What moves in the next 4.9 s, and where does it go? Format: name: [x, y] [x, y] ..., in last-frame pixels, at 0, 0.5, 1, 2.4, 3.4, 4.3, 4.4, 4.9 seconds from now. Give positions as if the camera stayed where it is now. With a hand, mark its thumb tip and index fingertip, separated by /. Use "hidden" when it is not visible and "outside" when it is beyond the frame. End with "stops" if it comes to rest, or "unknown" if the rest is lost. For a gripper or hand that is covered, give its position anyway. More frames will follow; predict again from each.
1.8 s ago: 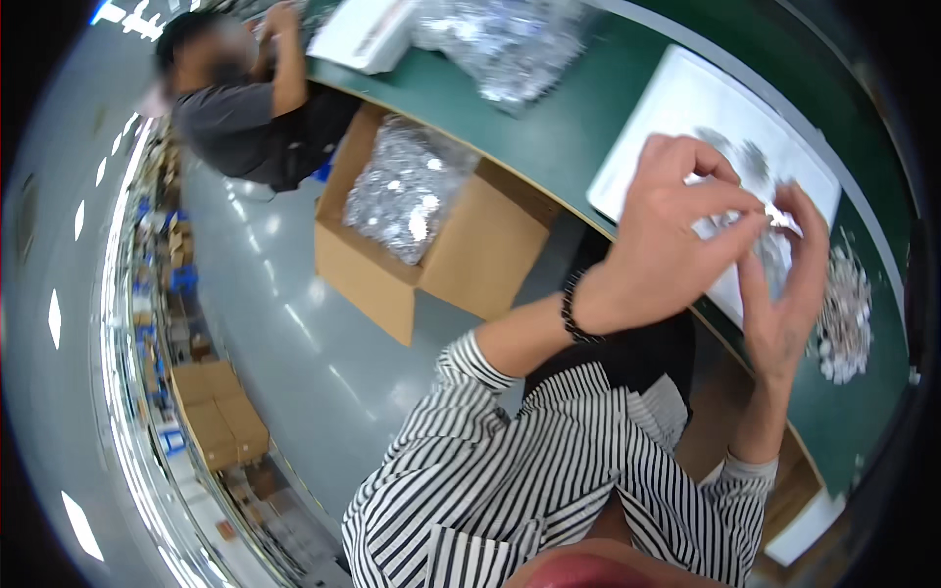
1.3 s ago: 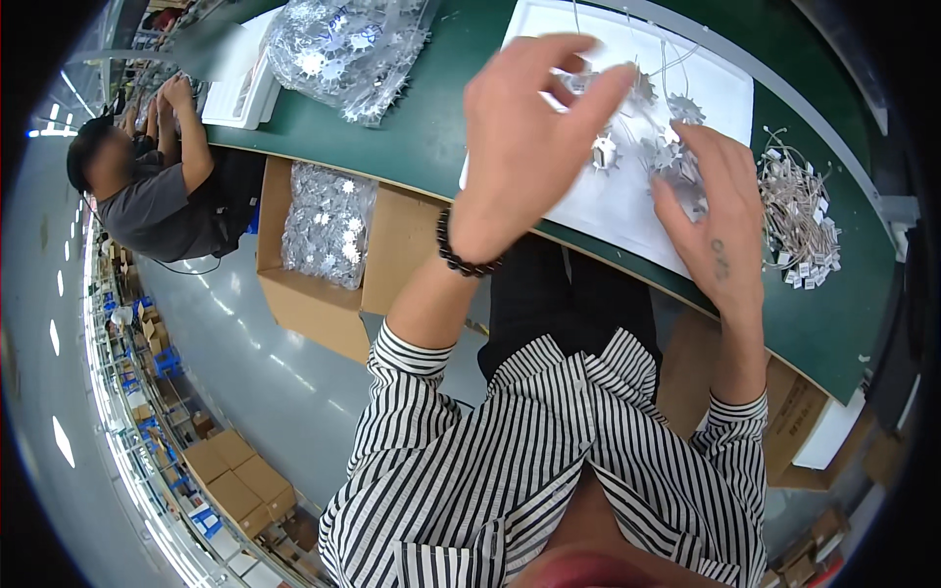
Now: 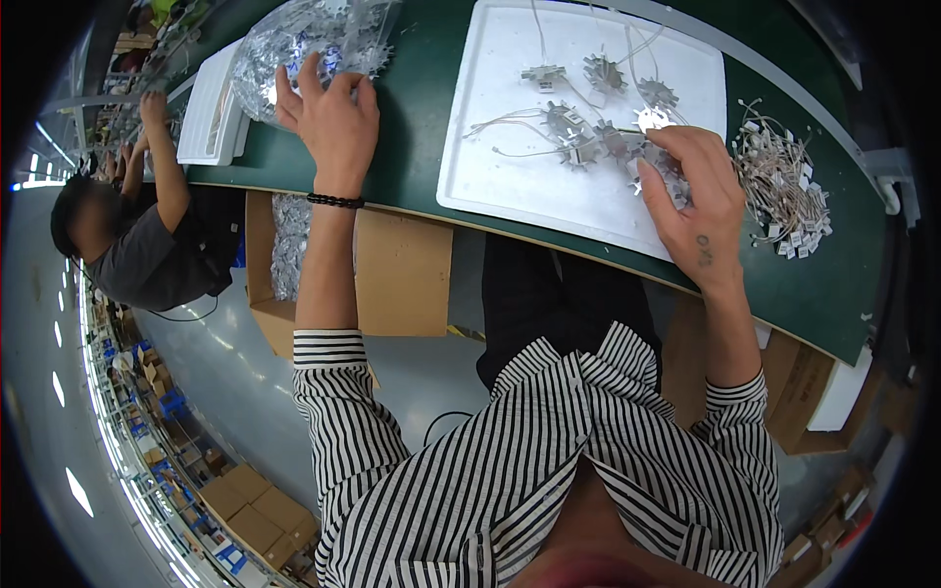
clear plastic bag of metal plates: [312, 56] [336, 49] [326, 64] stops
toothed metal plate with wire: [665, 176] [673, 195] stops
toothed metal plate: hidden hidden [416, 85] [585, 100] [603, 136] [690, 104] stops
wire lead with white socket: hidden hidden hidden [737, 180] [626, 166] [682, 83] [697, 94] [697, 94]
left hand: [366, 79]/[350, 76] [316, 43]/[316, 38] [426, 126]/[412, 103] [533, 92]/[576, 63] [587, 153]/[608, 113] [637, 46]/[606, 30] [595, 40]/[563, 24] [376, 159]/[356, 145]
right hand: [654, 170]/[656, 137] [648, 174]/[649, 145] [646, 173]/[647, 144] [768, 154]/[770, 129] [659, 195]/[654, 189] [796, 159]/[805, 143] [792, 171]/[799, 163] [815, 153]/[808, 136]

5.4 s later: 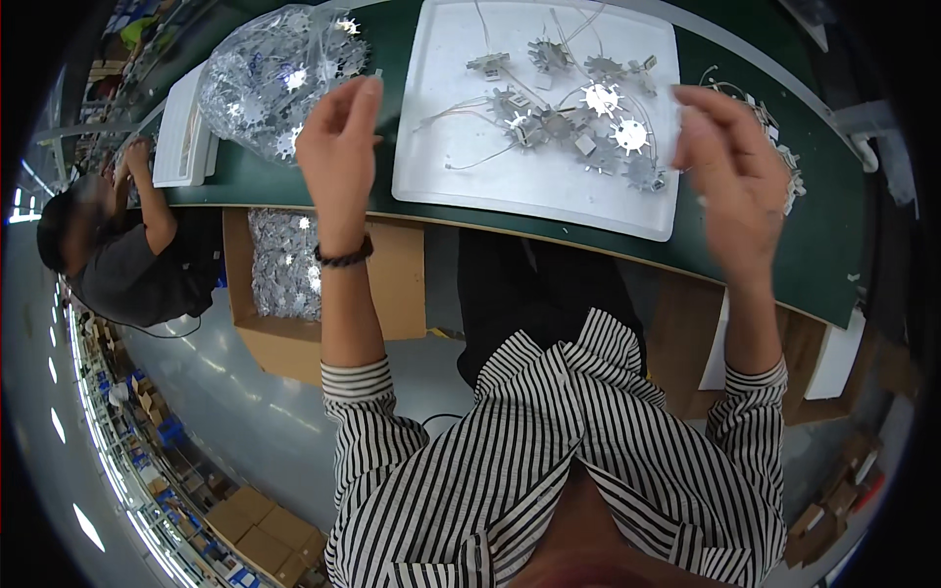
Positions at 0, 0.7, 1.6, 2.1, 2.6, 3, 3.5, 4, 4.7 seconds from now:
toothed metal plate: [368, 148] [496, 136] [639, 102] hidden hidden hidden hidden hidden hidden
toothed metal plate: hidden hidden hidden hidden [341, 114] [378, 115] [455, 113] [505, 126] [587, 107]
wire lead with white socket: [679, 125] [503, 148] [533, 58] hidden hidden hidden hidden hidden hidden
wire lead with white socket: hidden hidden hidden [691, 107] [812, 135] [791, 133] [517, 112] [538, 122] [605, 116]
left hand: [375, 92]/[369, 88] [466, 113]/[494, 136] outside/[452, 25] [344, 133]/[331, 127] [352, 129]/[339, 108] [389, 118]/[370, 100] [461, 133]/[430, 73] [517, 162]/[484, 78] [562, 119]/[564, 84]
right hand: [695, 118]/[679, 92] [540, 161]/[527, 155] [640, 118]/[656, 74] [705, 107]/[699, 90] [840, 95]/[833, 74] [814, 64]/[802, 38] [562, 122]/[551, 117] [579, 139]/[574, 131] [611, 144]/[602, 105]

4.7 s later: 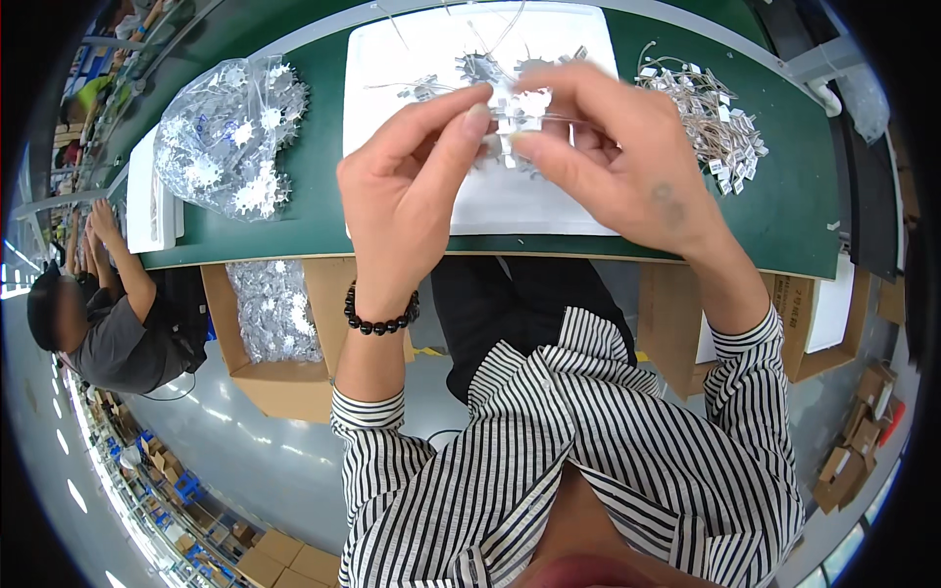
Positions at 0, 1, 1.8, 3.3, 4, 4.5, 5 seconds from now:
toothed metal plate: [518, 112] [533, 61] stops
toothed metal plate: hidden hidden hidden [364, 116] [378, 123] [475, 169] [438, 206]
wire lead with white socket: [538, 118] [527, 41] stops
wire lead with white socket: hidden hidden [702, 165] [447, 172] [454, 169] [432, 130] [349, 170]
left hand: [482, 136]/[480, 99] [283, 192]/[266, 178] [298, 171]/[284, 156] [348, 152]/[328, 121] [364, 167]/[339, 127] [435, 225]/[440, 169] [460, 257]/[466, 188]
right hand: [538, 150]/[522, 112] [738, 196]/[743, 171] [685, 176]/[685, 155] [483, 235]/[481, 248] [487, 216]/[499, 239] [469, 200]/[471, 210] [464, 239]/[449, 190]

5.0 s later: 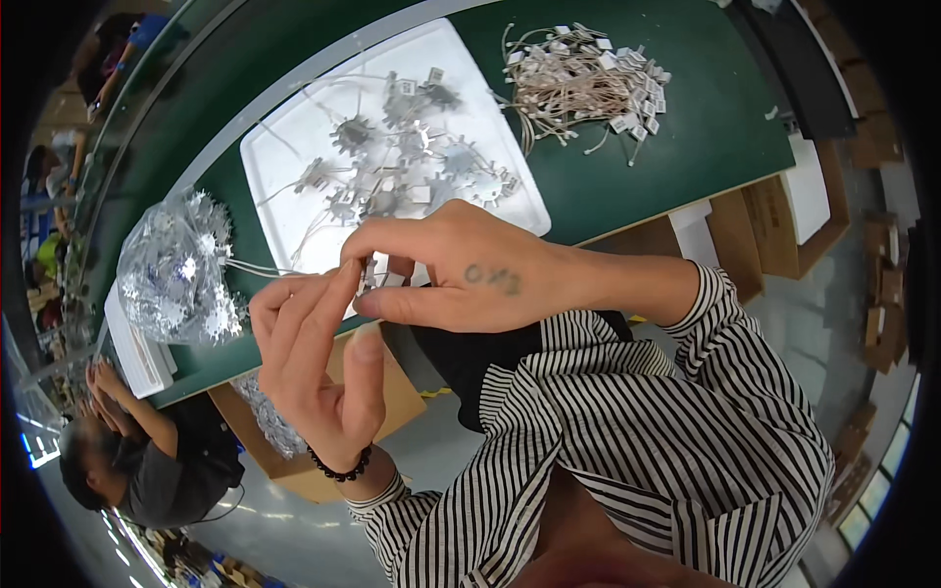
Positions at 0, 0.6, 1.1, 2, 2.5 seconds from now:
toothed metal plate: [373, 275] [349, 246] stops
wire lead with white socket: [287, 272] [312, 230] stops
wire lead with white socket: hidden hidden [509, 112] [485, 75] [475, 51]
left hand: [385, 329]/[364, 268] [336, 260]/[309, 229] [280, 334]/[268, 320] [288, 312]/[277, 302] [279, 314]/[267, 302]
right hand: [389, 308]/[361, 269] [557, 170]/[552, 161] [516, 113]/[513, 123] [509, 79]/[482, 65] [497, 28]/[479, 25]

